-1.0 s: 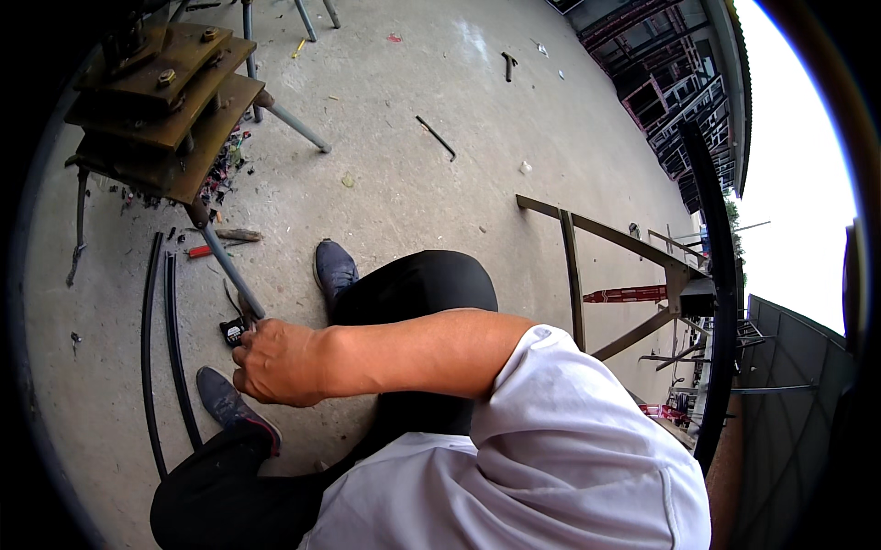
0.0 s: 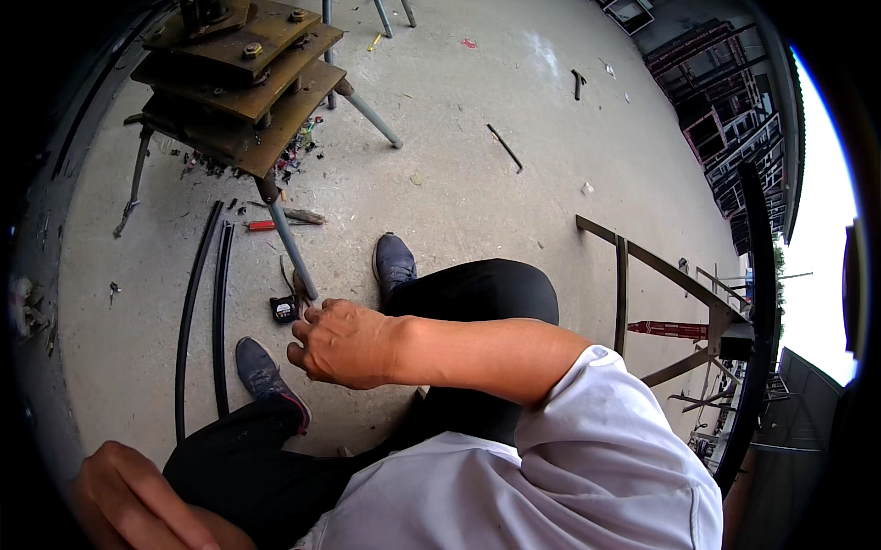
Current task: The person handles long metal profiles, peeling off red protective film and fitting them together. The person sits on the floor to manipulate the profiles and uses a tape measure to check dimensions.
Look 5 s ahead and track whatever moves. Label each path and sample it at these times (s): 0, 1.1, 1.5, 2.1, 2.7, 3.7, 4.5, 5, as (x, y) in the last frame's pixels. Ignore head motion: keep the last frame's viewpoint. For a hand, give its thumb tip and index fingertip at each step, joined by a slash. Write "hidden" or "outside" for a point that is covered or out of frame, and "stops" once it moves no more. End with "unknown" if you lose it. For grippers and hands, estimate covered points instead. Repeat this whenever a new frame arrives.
left hand: outside (317, 368)/(294, 331) (317, 360)/(291, 327) (313, 348)/(284, 310) (308, 349)/(283, 312) (309, 353)/(284, 316) (312, 352)/(285, 317) (317, 354)/(291, 327)
right hand: (322, 362)/(315, 348) (330, 356)/(322, 336) (325, 338)/(318, 318) (322, 331)/(298, 310) (324, 336)/(288, 315) (322, 338)/(294, 322) (325, 338)/(297, 324) (333, 342)/(310, 331)

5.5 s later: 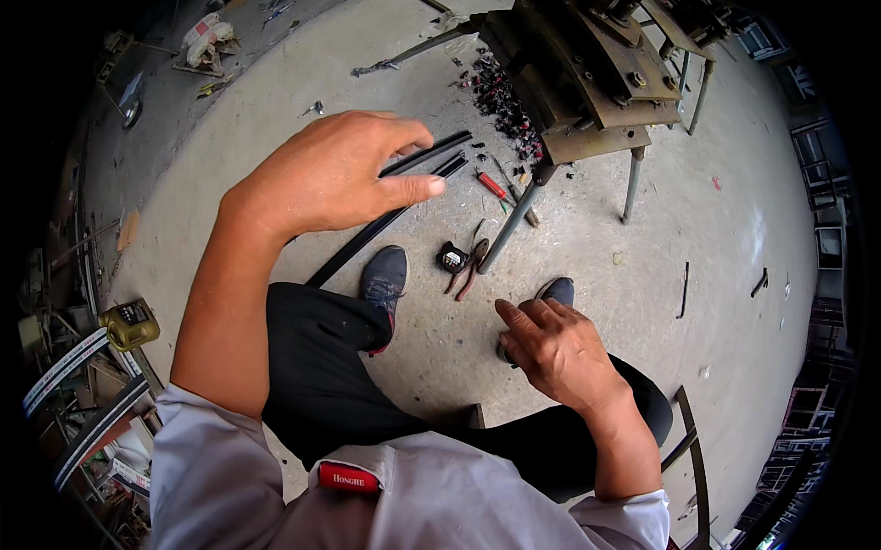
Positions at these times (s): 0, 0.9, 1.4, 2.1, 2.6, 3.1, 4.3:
long black metal profile with red film: (383, 173) (383, 173) (383, 173) (383, 173) (383, 173) (383, 173) (252, 218)
long black metal profile: (341, 256) (341, 256) (324, 268) (335, 262) (338, 255) (338, 258) (333, 268)
left hand: (434, 193)/(418, 150) (341, 233)/(332, 224) (382, 250)/(370, 240) (366, 258)/(360, 244) (362, 255)/(355, 243) (364, 259)/(357, 246) (342, 214)/(335, 208)
right hand: (512, 339)/(509, 305) (521, 316)/(514, 295) (532, 314)/(519, 290) (514, 317)/(510, 289) (510, 315)/(509, 289) (510, 315)/(508, 290) (535, 315)/(525, 296)

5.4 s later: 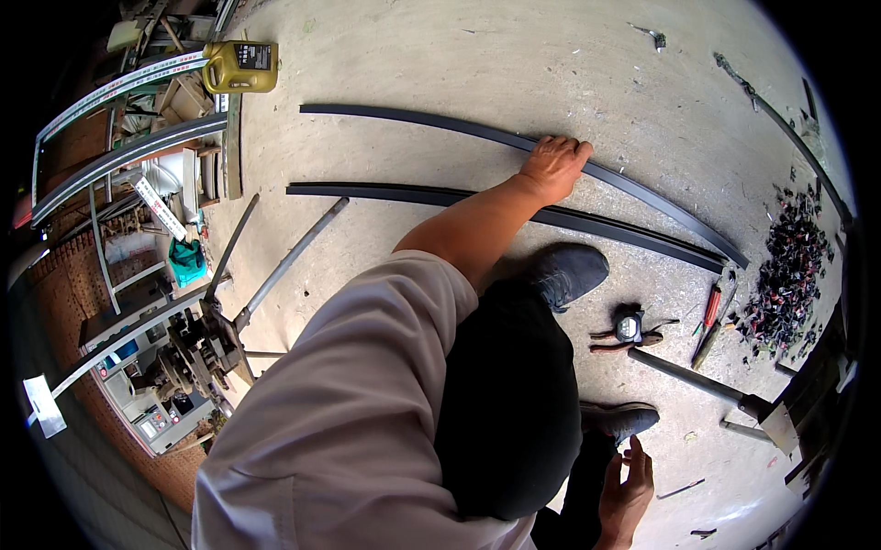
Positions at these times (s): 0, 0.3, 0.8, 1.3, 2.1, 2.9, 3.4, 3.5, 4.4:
long black metal profile with red film: (540, 147) (553, 156) (527, 154) (510, 167) (553, 186) (594, 177) (610, 177) (611, 178) (622, 182)
left hand: (576, 174)/(580, 156) (590, 181)/(587, 156) (551, 179)/(514, 171) (537, 222)/(459, 218) (549, 252)/(512, 218) (624, 229)/(615, 203) (640, 235)/(630, 201) (641, 236)/(631, 201) (649, 233)/(626, 205)
right hand: (620, 460)/(633, 439) (623, 460)/(643, 438) (633, 466)/(657, 444) (683, 465)/(700, 428) (764, 380)/(737, 356) (802, 323)/(775, 310) (807, 328)/(782, 313) (808, 328)/(782, 314) (811, 322)/(786, 314)

